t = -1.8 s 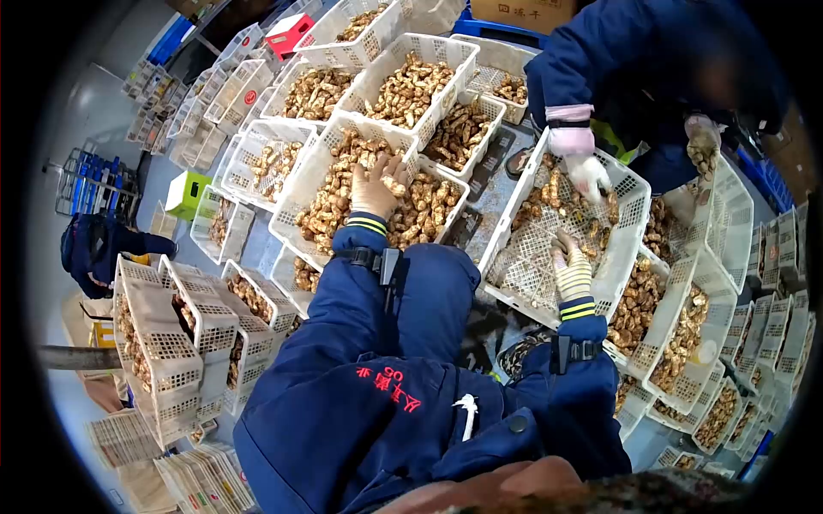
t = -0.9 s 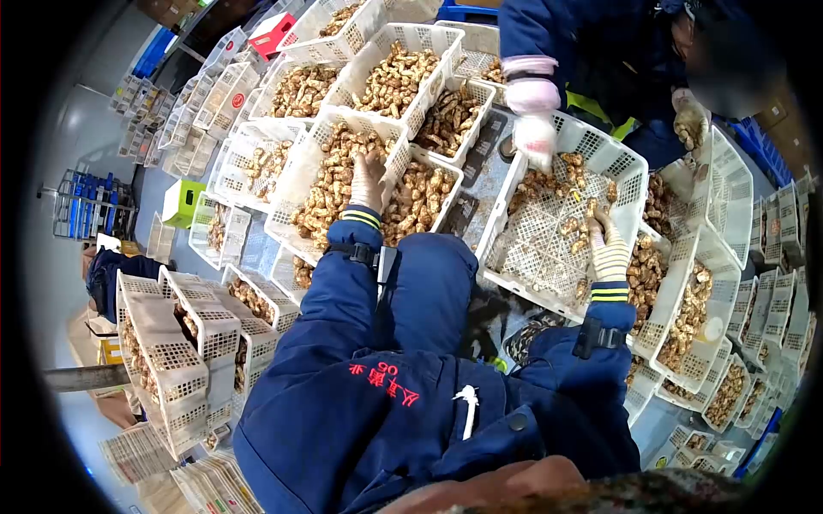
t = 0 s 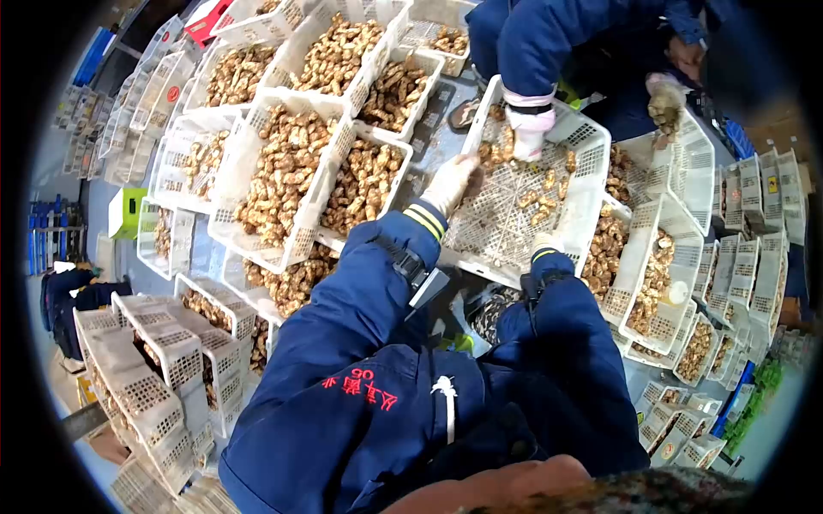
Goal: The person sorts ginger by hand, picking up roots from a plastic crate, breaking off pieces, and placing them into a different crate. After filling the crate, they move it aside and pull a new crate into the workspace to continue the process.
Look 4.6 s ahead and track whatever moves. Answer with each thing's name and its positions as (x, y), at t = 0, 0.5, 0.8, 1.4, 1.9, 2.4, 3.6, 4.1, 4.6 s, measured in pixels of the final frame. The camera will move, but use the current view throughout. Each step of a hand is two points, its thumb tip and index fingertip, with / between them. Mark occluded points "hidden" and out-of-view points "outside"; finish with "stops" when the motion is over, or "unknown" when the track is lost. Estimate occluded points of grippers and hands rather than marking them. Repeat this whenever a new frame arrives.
handful of ginger roots: hidden hidden hidden (500, 183) (482, 169) (469, 154) (473, 164) (469, 161) (448, 147)
left hand: (478, 157)/(482, 161) (493, 177)/(495, 173) (506, 236)/(515, 196) (518, 197)/(510, 172) (494, 168)/(495, 168) (483, 154)/(483, 146) (474, 140)/(478, 144) (457, 131)/(479, 140) (431, 120)/(454, 125)
right hand: (538, 251)/(538, 250) (535, 259)/(541, 251) (518, 224)/(529, 210) (539, 203)/(550, 197) (526, 178)/(523, 167) (519, 173)/(528, 162) (527, 242)/(538, 238) (495, 138)/(494, 131) (471, 179)/(476, 178)

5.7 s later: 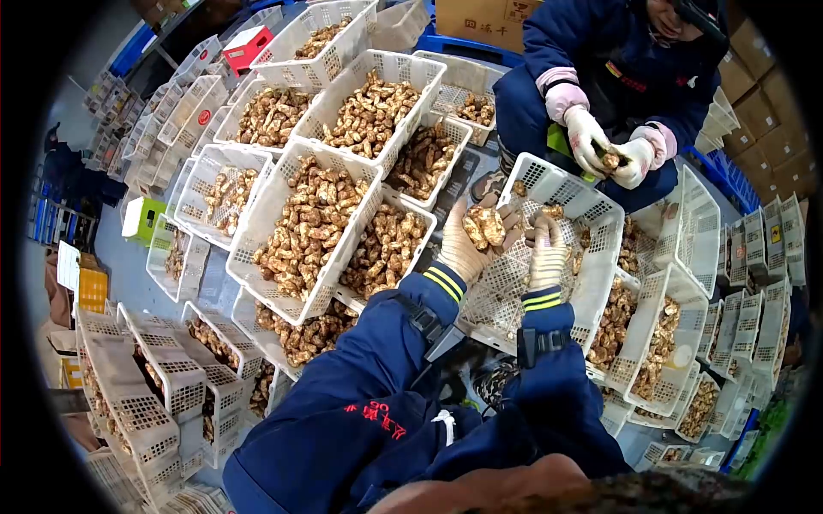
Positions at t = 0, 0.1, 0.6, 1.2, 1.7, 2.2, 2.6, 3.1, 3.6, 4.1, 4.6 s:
handful of ginger roots: (484, 227) (482, 227) (470, 221) (489, 227) (435, 218) hidden hidden hidden hidden hidden hidden
left hand: (461, 201)/(496, 200) (460, 198)/(495, 198) (448, 196)/(479, 196) (459, 200)/(495, 200) (401, 202)/(444, 192) (389, 203)/(431, 193) (457, 196)/(479, 198) (485, 201)/(497, 208) (497, 211)/(500, 216) (497, 209)/(500, 209) (503, 215)/(503, 219)
right hand: (541, 222)/(537, 216) (521, 231)/(526, 223) (500, 248)/(510, 236) (516, 227)/(522, 215) (526, 270)/(539, 243) (530, 316)/(528, 306) (522, 279)/(529, 266) (506, 241)/(516, 220) (515, 243)/(528, 224) (482, 286)/(496, 259) (503, 272)/(511, 265)

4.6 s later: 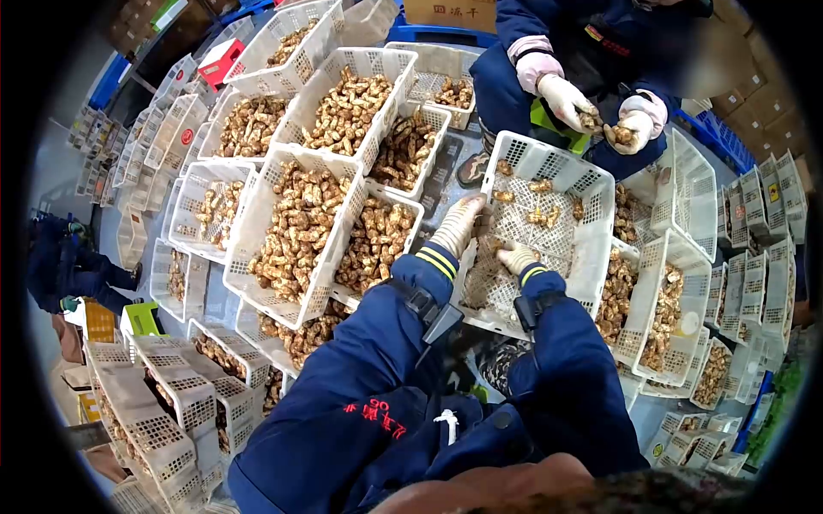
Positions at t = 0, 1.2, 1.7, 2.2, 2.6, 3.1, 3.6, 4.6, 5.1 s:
handful of ginger roots: (484, 218) (488, 218) (486, 218) (485, 221) (502, 226) (495, 228) (500, 233) (486, 221) (479, 222)
left hand: (484, 196)/(486, 200) (500, 207)/(499, 206) (496, 205)/(493, 206) (494, 199)/(499, 202) (492, 197)/(511, 206) (499, 205)/(503, 210) (512, 216)/(511, 214) (493, 205)/(491, 197) (482, 197)/(488, 191)
right hand: (494, 254)/(503, 246) (533, 263)/(532, 245) (531, 258)/(539, 252) (524, 239)/(530, 233) (551, 233)/(537, 220) (513, 243)/(527, 232) (511, 246)/(518, 236) (512, 200)/(518, 187) (491, 204)/(490, 183)

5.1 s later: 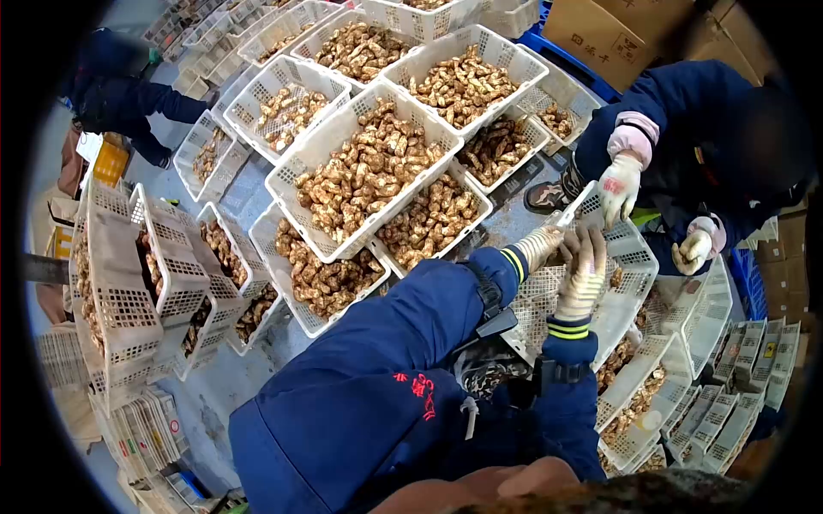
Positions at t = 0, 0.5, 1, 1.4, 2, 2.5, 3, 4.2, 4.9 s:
handful of ginger roots: (558, 251) (566, 233) hidden hidden hidden hidden hidden hidden hidden
left hand: (572, 232)/(577, 229) (580, 230)/(578, 225) (448, 202)/(438, 180) (580, 240)/(579, 231) (585, 264)/(578, 258) (579, 266)/(575, 261) (574, 258)/(571, 254) (578, 231)/(588, 242) (569, 248)/(598, 258)
right hand: (589, 245)/(592, 226) (597, 308)/(594, 297) (636, 325)/(634, 313) (643, 324)/(642, 314) (605, 274)/(616, 262) (601, 279)/(609, 275) (567, 247)/(578, 231) (595, 241)/(598, 230) (595, 298)/(618, 272)

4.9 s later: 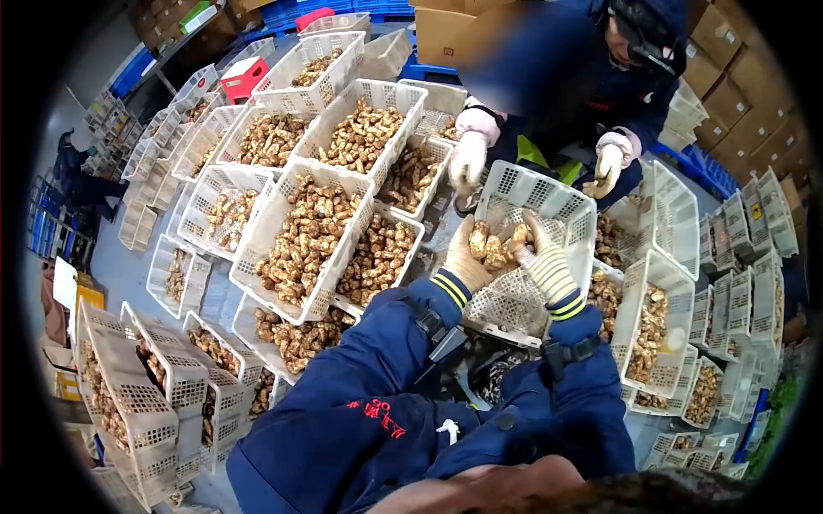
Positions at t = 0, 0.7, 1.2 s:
handful of ginger roots: (495, 247) (439, 301) hidden
left hand: (470, 216)/(502, 213) (407, 270)/(450, 266) (281, 293)/(300, 281)
right hand: (517, 245)/(528, 214) (476, 331)/(476, 319) (452, 330)/(449, 318)

